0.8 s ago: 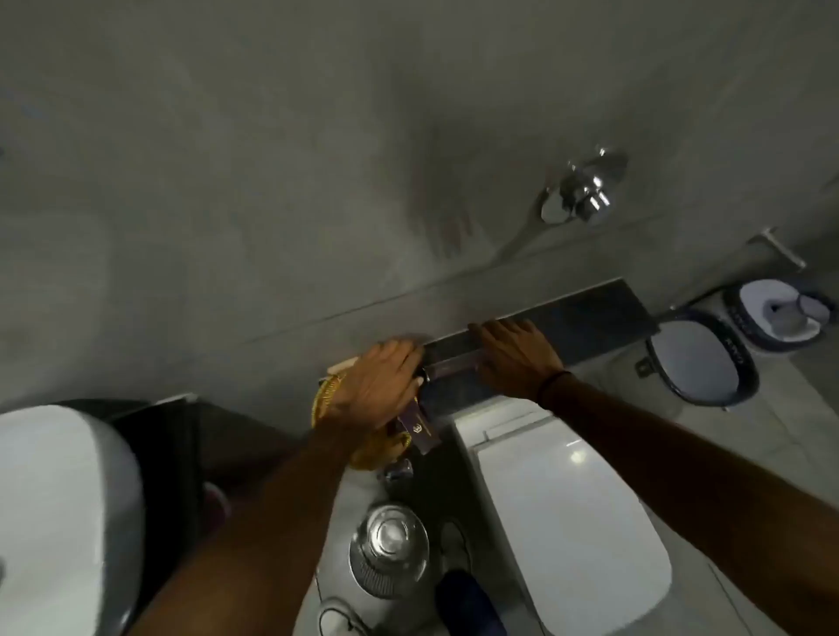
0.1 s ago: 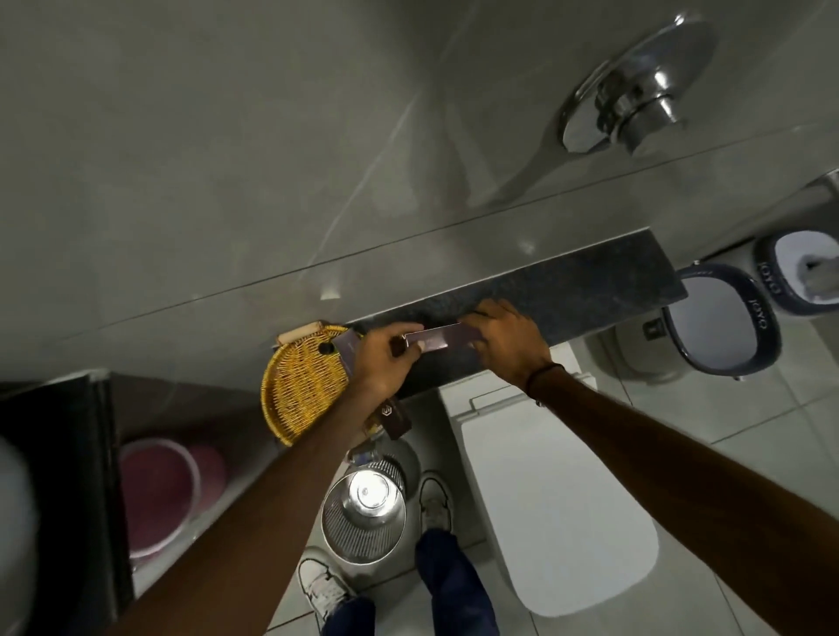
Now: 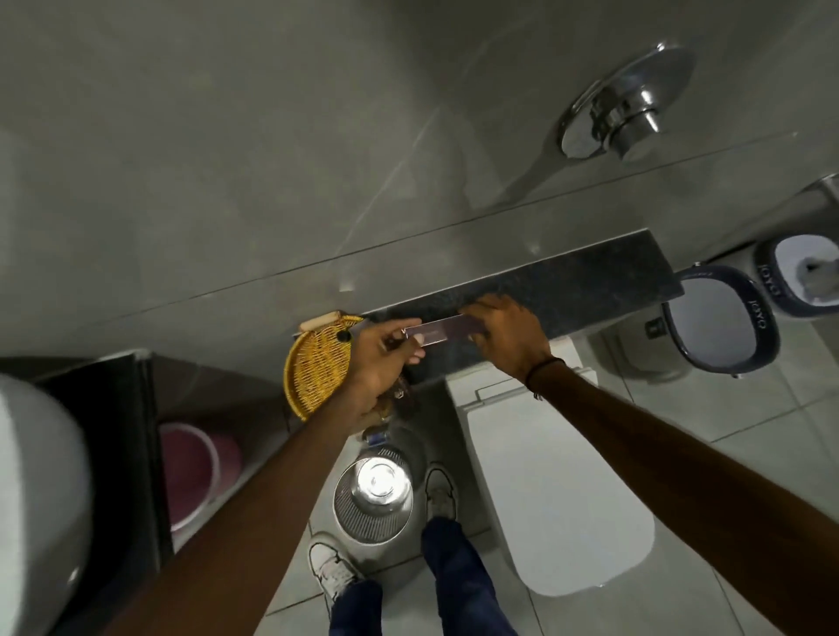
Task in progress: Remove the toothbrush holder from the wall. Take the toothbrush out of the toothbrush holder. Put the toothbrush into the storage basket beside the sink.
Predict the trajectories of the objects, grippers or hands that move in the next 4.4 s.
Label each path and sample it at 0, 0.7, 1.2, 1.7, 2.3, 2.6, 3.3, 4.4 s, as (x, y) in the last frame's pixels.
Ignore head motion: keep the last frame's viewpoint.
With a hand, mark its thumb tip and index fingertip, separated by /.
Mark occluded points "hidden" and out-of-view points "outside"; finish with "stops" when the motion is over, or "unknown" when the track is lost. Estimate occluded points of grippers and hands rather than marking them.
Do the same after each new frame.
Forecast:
long brown toothbrush box: (442, 330) (344, 279) (294, 237) (373, 183) (400, 432) (370, 490) stops
white toothbrush: hidden hidden hidden (145, 427) (172, 460) (184, 470) (283, 450) (320, 386)
small toothpaste tube: hidden hidden hidden (113, 455) (122, 488) (134, 493) (258, 444) (310, 405)
left hand: (415, 344)/(415, 325) (151, 460)/(165, 413) (69, 450)/(88, 462) (97, 439)/(118, 469) (96, 467)/(100, 502) (106, 472)/(111, 507) (245, 422)/(244, 451) (300, 388)/(295, 373)
right hand: (471, 340)/(465, 312) (198, 377)/(231, 370) outside (77, 357)/(139, 320) (301, 572)/(327, 518) (284, 572)/(318, 534) (308, 448)/(306, 436) (332, 389)/(343, 381)

